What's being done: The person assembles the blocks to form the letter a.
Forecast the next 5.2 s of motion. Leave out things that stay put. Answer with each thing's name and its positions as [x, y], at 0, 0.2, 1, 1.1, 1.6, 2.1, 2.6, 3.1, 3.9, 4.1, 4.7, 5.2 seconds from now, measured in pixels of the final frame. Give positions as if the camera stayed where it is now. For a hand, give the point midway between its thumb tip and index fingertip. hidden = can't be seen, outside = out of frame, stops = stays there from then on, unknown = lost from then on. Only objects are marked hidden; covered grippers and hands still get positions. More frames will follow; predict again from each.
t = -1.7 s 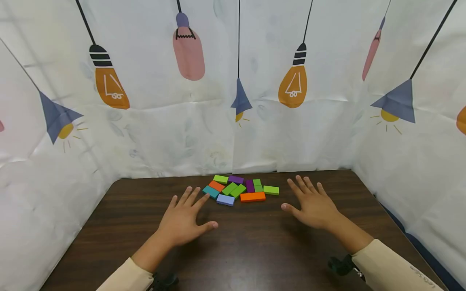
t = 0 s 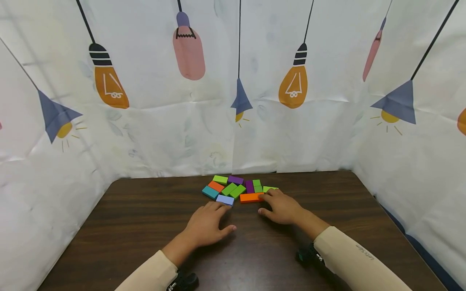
long orange block: [252, 198] [252, 198] [254, 205] stops
small green square block: [258, 189] [258, 189] [258, 189] [258, 189] [258, 189] [258, 189] [258, 189] [258, 189] [259, 190] [259, 191] [263, 191] [266, 202]
left hand: [226, 219] [228, 220] [236, 223] [236, 223] [237, 225] [239, 224] [248, 223] stops
right hand: [252, 206] [252, 206] [255, 211] [255, 211] [253, 213] [252, 212] [250, 209] [252, 198] [254, 194] [254, 195] [258, 195] [262, 208]

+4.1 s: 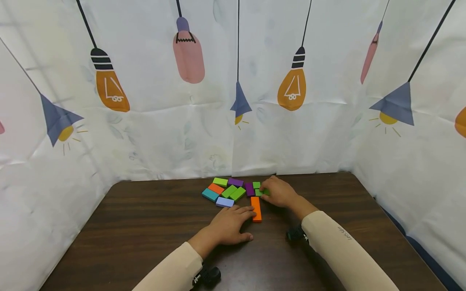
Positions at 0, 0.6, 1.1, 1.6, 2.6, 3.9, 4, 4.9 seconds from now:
small green square block: [259, 192] [262, 193] [266, 204] [264, 219] [257, 226] stops
left hand: [248, 227] [248, 227] [248, 227] [248, 227] [248, 227] [248, 227] [248, 227] [239, 213]
right hand: [254, 197] [258, 197] [262, 210] [260, 225] [253, 233] [248, 216] stops

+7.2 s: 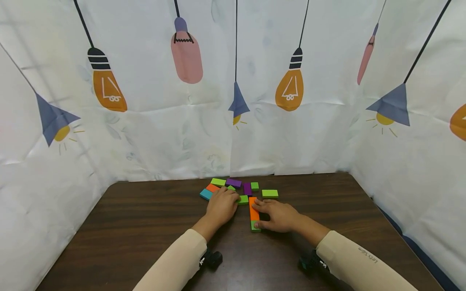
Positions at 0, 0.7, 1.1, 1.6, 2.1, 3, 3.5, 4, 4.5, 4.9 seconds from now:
green rectangular block: [231, 188] [231, 188] [231, 188] [231, 188] [229, 191] [225, 193] [221, 195] [223, 196] stops
left hand: [232, 203] [232, 202] [233, 202] [223, 198] [221, 199] [214, 200] [211, 200] [212, 199] [214, 198] [216, 198]

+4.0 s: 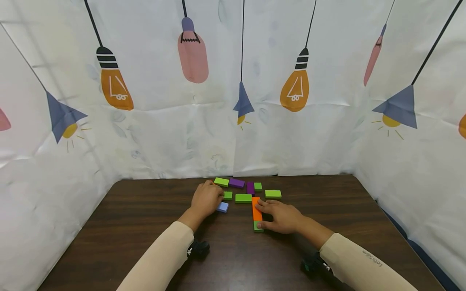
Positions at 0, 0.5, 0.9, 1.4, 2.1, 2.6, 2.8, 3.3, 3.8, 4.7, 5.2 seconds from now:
light blue block: [223, 207] [223, 207] [223, 207] [223, 207] [223, 207] [221, 206] [221, 206] [225, 210] [225, 210] [225, 212] [235, 222]
left hand: [215, 198] [218, 198] [219, 197] [219, 196] [214, 204] [213, 209] [214, 209] [220, 214] [218, 214] [219, 216] [227, 225]

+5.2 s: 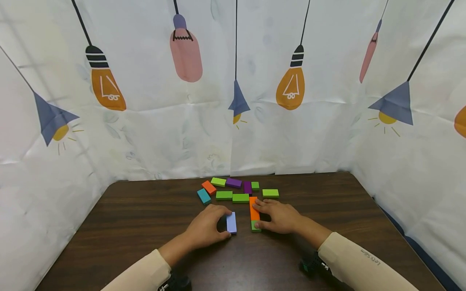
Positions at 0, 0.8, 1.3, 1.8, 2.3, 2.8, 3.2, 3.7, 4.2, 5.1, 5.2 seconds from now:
light blue block: [232, 222] [246, 243] [251, 246] [255, 244] stops
left hand: [224, 226] [239, 248] [244, 252] [248, 250] [250, 248] [250, 248] [250, 247] [240, 233] [219, 214] [199, 200] [198, 201]

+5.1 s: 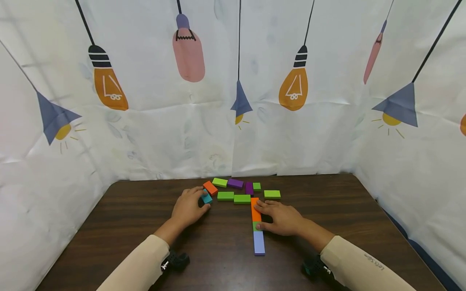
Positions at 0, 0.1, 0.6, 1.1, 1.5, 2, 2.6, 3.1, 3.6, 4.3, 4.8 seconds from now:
teal block: [207, 197] [206, 197] [206, 202] [206, 204] [207, 205] [217, 210] [232, 220] [239, 224] [243, 226] stops
left hand: [200, 201] [199, 201] [198, 205] [195, 206] [196, 208] [207, 214] [221, 223] [228, 227] [233, 229] stops

